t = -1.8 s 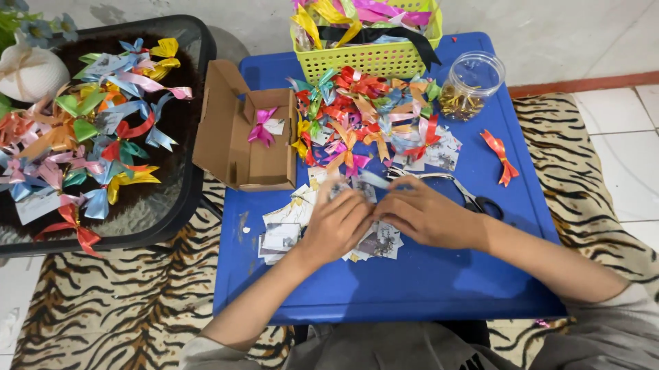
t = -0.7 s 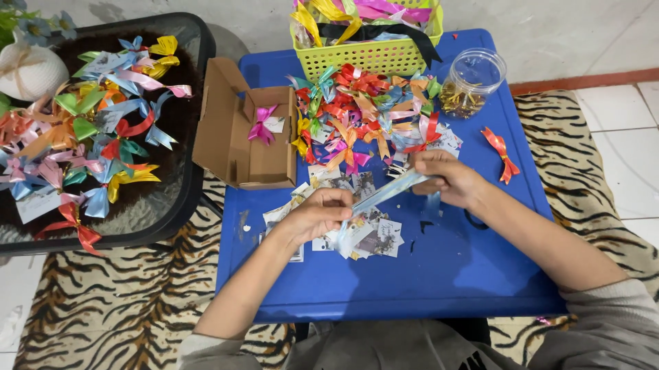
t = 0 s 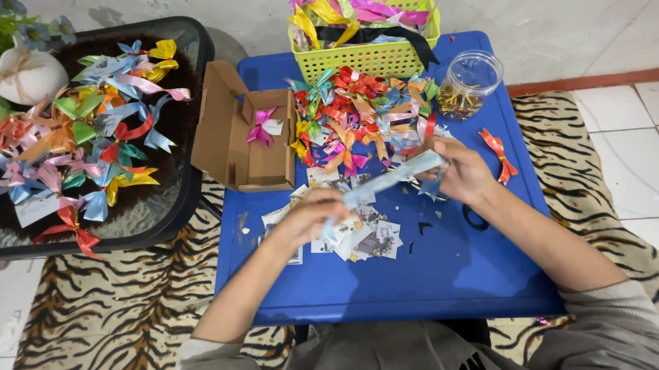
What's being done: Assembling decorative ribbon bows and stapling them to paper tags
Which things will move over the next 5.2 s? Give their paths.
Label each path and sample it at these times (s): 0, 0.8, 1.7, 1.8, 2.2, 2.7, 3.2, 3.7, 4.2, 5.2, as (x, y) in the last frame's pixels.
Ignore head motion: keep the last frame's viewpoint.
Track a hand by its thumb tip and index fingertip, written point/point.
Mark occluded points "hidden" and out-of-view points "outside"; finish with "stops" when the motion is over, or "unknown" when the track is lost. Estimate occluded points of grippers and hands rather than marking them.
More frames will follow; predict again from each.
light blue ribbon: (383, 183) (382, 176) (373, 189) (373, 189) (374, 191) (370, 190) (373, 194) (372, 195) (371, 193) (379, 207)
left hand: (345, 207)/(350, 213) (359, 207)/(355, 200) (375, 204)/(376, 197) (381, 209)/(379, 197) (378, 206)/(378, 195) (372, 202)/(372, 195) (373, 203)/(374, 203) (377, 205)/(375, 202) (375, 203)/(376, 200) (382, 211)/(380, 210)
right hand: (435, 145)/(440, 162) (409, 191)/(402, 183) (377, 207)/(383, 199) (377, 207)/(384, 200) (380, 204)/(378, 193) (377, 201)/(379, 189) (379, 203)/(381, 194) (380, 199)/(392, 197) (379, 203)/(383, 193) (389, 184)/(379, 193)

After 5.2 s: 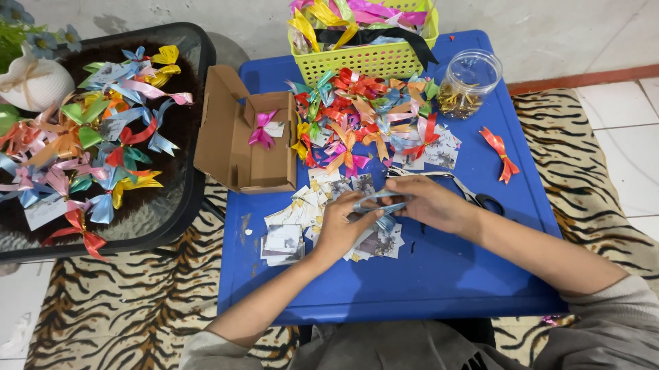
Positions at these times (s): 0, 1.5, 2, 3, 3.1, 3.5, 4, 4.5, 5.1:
light blue ribbon: (379, 207) (370, 211) (369, 213) (372, 191) stops
left hand: (381, 211)/(380, 209) (377, 216)/(374, 211) (377, 218)/(377, 209) (366, 199)/(369, 192) (368, 198)/(370, 190) (364, 201)/(367, 201) (366, 198)/(368, 196) (370, 200)/(372, 198) (371, 201)/(371, 196)
right hand: (389, 184)/(379, 193) (378, 207)/(383, 209) (375, 208)/(378, 201) (381, 195)/(382, 189) (380, 195)/(383, 192) (380, 200)/(382, 196) (377, 207)/(379, 195) (381, 200)/(384, 197) (381, 196)/(382, 195)

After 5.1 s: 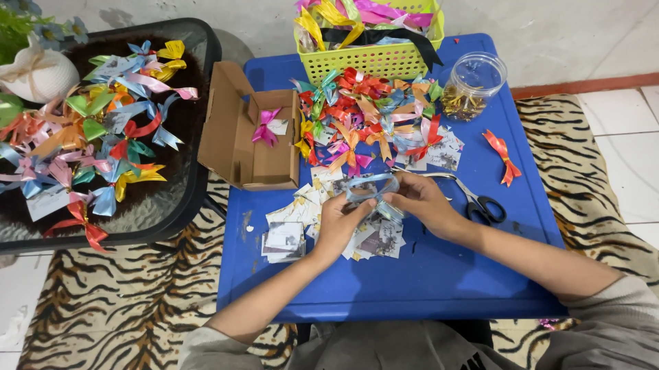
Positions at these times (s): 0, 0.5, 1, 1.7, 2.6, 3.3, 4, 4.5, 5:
light blue ribbon: (374, 192) (382, 207) (378, 217) (376, 214) (380, 205) (377, 201) (376, 175) (382, 173) (372, 189)
left hand: (374, 201)/(375, 195) (385, 213)/(386, 208) (383, 215)/(383, 211) (378, 214)/(383, 206) (380, 205)/(372, 193) (363, 195)/(362, 194) (351, 188)/(356, 190) (340, 199)/(345, 202) (310, 169)/(316, 162)
right hand: (385, 196)/(385, 194) (388, 186)/(382, 200) (383, 211)/(385, 207) (380, 208)/(382, 201) (382, 200)/(386, 194) (400, 201)/(376, 194) (400, 175)/(399, 168) (430, 161)/(420, 149) (404, 209)/(390, 206)

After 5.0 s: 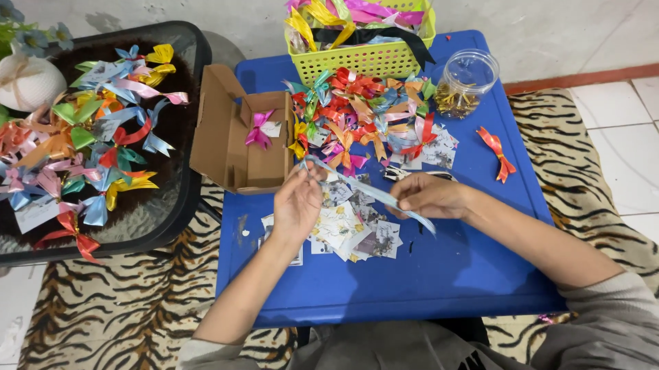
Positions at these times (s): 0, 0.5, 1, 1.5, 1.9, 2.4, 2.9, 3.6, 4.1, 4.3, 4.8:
light blue ribbon: (369, 190) (380, 192) (368, 197) (369, 194) (370, 192) (372, 195) (379, 204) (373, 211) (374, 206) (379, 201) (372, 198)
left hand: (306, 170)/(312, 163) (353, 193)/(357, 188) (371, 205)/(369, 196) (379, 207)/(376, 194) (373, 204)/(372, 198) (375, 201)/(372, 195) (376, 208)/(375, 204) (378, 213)/(375, 209) (377, 209)/(374, 204) (377, 206)/(376, 201) (361, 198)/(365, 203)
right hand: (401, 209)/(387, 206) (397, 196)/(394, 190) (379, 205)/(389, 196) (374, 205)/(376, 198) (374, 201)/(377, 200) (373, 204)/(377, 203) (403, 167)/(383, 196) (375, 211)/(382, 207) (377, 205)/(382, 202) (410, 169)/(375, 191) (380, 200)/(380, 196)

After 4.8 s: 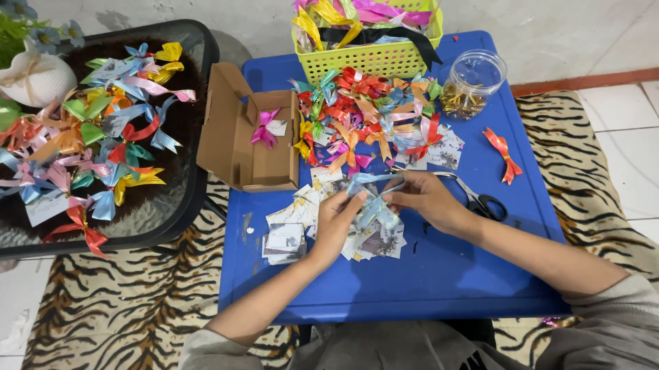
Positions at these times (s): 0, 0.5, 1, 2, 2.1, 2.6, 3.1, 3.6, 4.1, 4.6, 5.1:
light blue ribbon: (375, 197) (376, 200) (377, 198) (388, 211) (384, 209) (377, 217) (380, 217) (382, 217) (383, 217) (379, 209) (384, 208)
left hand: (364, 197)/(368, 202) (370, 201)/(373, 201) (383, 206)/(380, 195) (388, 212)/(384, 215) (386, 213)/(386, 210) (378, 213)/(380, 204) (371, 217)/(380, 201) (383, 213)/(384, 215) (379, 217)/(380, 213) (376, 208)/(377, 208) (382, 206)/(379, 206)
right hand: (384, 199)/(383, 195) (382, 205)/(385, 198) (383, 204)/(386, 194) (391, 189)/(388, 197) (386, 194)/(387, 201) (379, 209)/(382, 202) (380, 209)/(383, 199) (378, 211)/(380, 201) (383, 211)/(383, 200) (380, 220)/(373, 182) (379, 231)/(370, 189)

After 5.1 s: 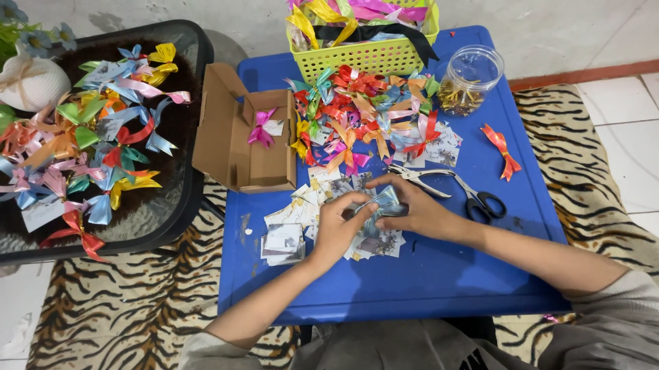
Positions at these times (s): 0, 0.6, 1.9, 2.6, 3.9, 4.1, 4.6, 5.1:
right hand: (377, 230)/(368, 188) (381, 205)/(380, 198) (379, 212)/(374, 186) (378, 205)/(370, 186) (470, 70)/(463, 78) (472, 71)/(468, 81) (467, 75)/(478, 80) (477, 78)/(466, 79)

